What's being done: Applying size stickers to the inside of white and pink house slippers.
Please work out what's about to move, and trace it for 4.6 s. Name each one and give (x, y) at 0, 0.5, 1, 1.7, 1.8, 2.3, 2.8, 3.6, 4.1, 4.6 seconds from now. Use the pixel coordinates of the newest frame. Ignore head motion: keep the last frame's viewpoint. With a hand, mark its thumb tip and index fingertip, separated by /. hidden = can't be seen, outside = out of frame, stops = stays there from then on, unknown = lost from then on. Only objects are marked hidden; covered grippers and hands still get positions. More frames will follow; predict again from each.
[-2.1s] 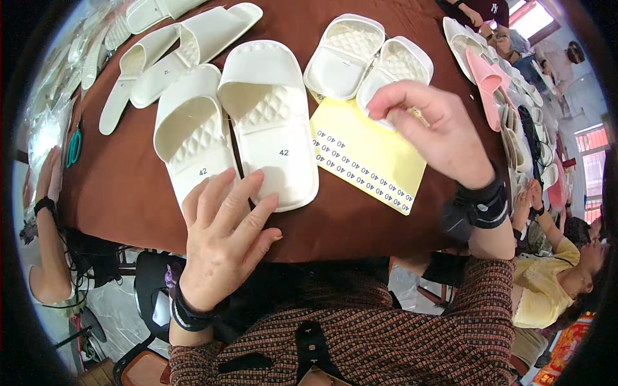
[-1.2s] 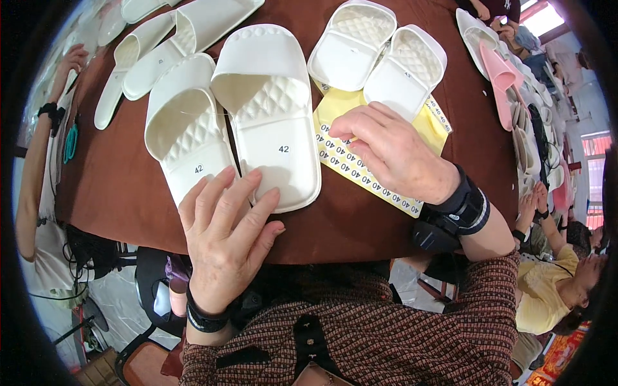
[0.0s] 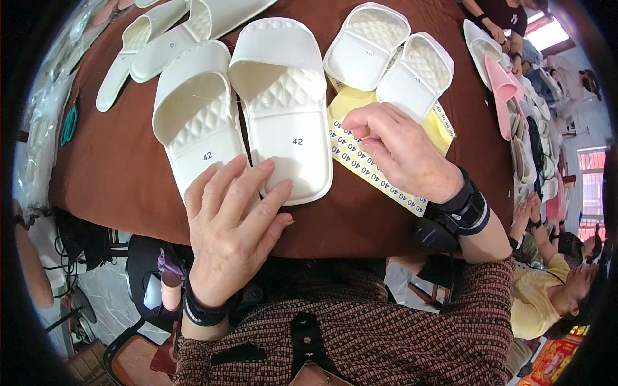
right hand: (367, 142)/(353, 124) (370, 141)/(356, 125) (371, 140)/(357, 127) (377, 139)/(358, 118) (353, 140)/(327, 117) (323, 146)/(299, 133) (319, 140)/(299, 125) (307, 131)/(296, 118) (309, 129)/(298, 115) (305, 142)/(287, 121)

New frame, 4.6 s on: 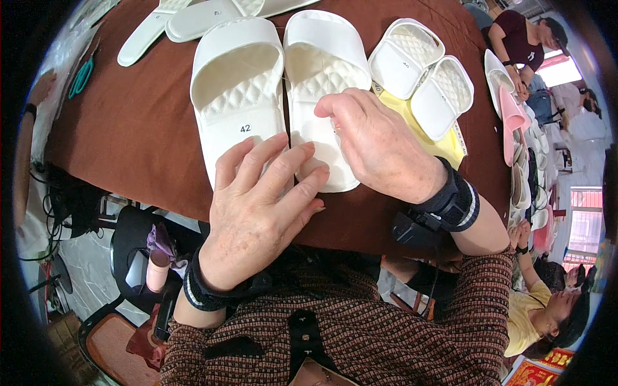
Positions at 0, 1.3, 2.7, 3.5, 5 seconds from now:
size 42 sticker: hidden (337, 133) (315, 125) (313, 125) hidden
right hand: (339, 134)/(327, 110) (347, 122)/(338, 107) (317, 109)/(304, 95) (318, 107)/(306, 88) (400, 144)/(391, 127)

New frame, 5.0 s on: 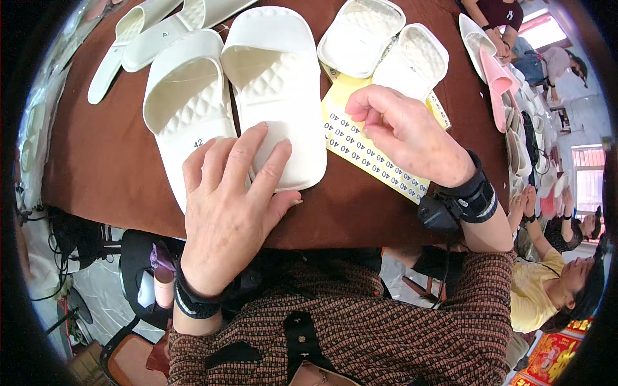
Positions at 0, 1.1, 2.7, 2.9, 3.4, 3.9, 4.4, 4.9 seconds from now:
white slide slipper: (196, 21) (196, 21) (196, 21) (196, 21) (203, 14) (169, 88) (211, 125) (215, 145)
white slide slipper: (127, 33) (127, 33) (127, 33) (127, 33) (127, 33) (127, 33) (127, 33) (168, 45)
left hand: (281, 196)/(281, 146) (173, 186)/(175, 177) (137, 121)/(131, 98) (128, 86)/(123, 63) (173, 65)/(160, 36) (155, 177)/(127, 132) (179, 195)/(156, 135) (140, 90)/(139, 48)
right hand: (370, 126)/(355, 110) (300, 62)/(259, 24) (515, 86)/(513, 71) (489, 95)/(489, 79) (490, 119)/(490, 105) (478, 115)/(478, 98) (463, 119)/(461, 104) (461, 145)/(458, 130)

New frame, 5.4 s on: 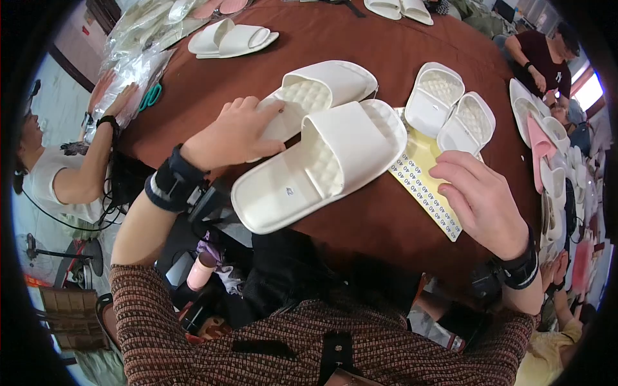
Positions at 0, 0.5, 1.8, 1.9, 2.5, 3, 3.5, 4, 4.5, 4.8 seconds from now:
white slide slipper: (321, 166) (333, 186) (343, 163) stops
white slide slipper: (307, 98) (300, 126) (269, 150) stops
size 42 sticker: (290, 191) (290, 191) (290, 191) (290, 191) (363, 179) (364, 180) (365, 180) (356, 179) (348, 177) hidden
left hand: (272, 146)/(278, 105) (273, 190)/(275, 142) (347, 248)/(334, 205) (347, 248)/(334, 205) (348, 245)/(335, 202) (347, 245)/(334, 205) (347, 246)/(336, 204) (346, 245)/(338, 192) (345, 244)/(335, 198) (345, 245)/(338, 193)
right hand: (445, 190)/(440, 174) (394, 223)/(389, 197) (370, 188)/(359, 171) (369, 188)/(359, 171) (370, 184)/(357, 170) (364, 183)/(355, 169) (365, 182)/(356, 163) (350, 183)/(341, 166) (348, 179)/(345, 167) (349, 177)/(346, 168)

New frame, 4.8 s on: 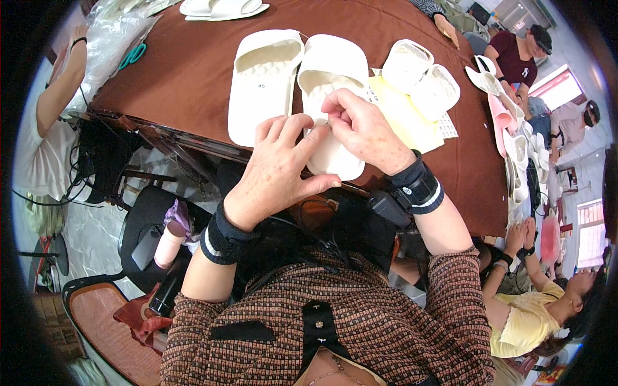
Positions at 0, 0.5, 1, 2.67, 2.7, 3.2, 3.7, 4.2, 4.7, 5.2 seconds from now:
white slide slipper: (331, 102) (331, 102) (331, 102) (331, 102) (331, 102) (331, 102) (331, 102) (331, 102) (331, 102) (353, 95)
left hand: (332, 182)/(326, 128) (330, 180)/(326, 126) (331, 180)/(325, 127) (334, 181)/(324, 130) (334, 181)/(323, 130) (335, 181)/(322, 130) (334, 180)/(323, 133) (337, 185)/(322, 136) (243, 96)/(242, 84) (231, 78)/(229, 74)
right hand: (333, 119)/(330, 110) (335, 121)/(330, 112) (335, 119)/(329, 108) (346, 118)/(334, 111) (346, 119)/(333, 113) (347, 121)/(334, 118) (354, 136)/(339, 131) (359, 139)/(341, 131) (369, 72)/(363, 38) (357, 56)/(340, 41)

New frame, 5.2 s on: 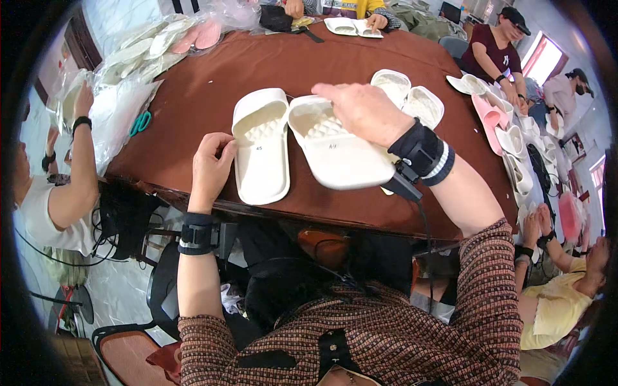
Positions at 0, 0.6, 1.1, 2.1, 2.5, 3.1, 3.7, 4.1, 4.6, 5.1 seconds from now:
white slide slipper: (338, 143) (513, 61) hidden hidden hidden hidden hidden hidden hidden hidden
white slide slipper: (261, 145) (459, 102) hidden hidden hidden hidden hidden hidden hidden hidden
white slide slipper: hidden hidden hidden (247, 84) (247, 84) (247, 84) (251, 85) (264, 117) (298, 176) (285, 131)
white slide slipper: hidden hidden hidden (231, 68) (231, 68) (231, 68) (231, 68) (240, 72) (282, 101) (261, 99)
left hand: (232, 143)/(230, 139) (231, 145)/(229, 143) (228, 149)/(226, 145) (223, 150)/(222, 144) (231, 150)/(229, 143) (232, 124)/(225, 116) (240, 117)/(222, 105) (240, 163)/(229, 131) (239, 234)/(239, 182) (236, 169)/(237, 132)
right hand: (336, 104)/(319, 93) (523, 56)/(521, 41) (494, 93)/(492, 72) outside/(463, 384) (375, 305)/(363, 295) (369, 188)/(361, 183) (410, 160)/(400, 155) (414, 160)/(405, 158) (407, 161)/(396, 149) (411, 162)/(400, 154)

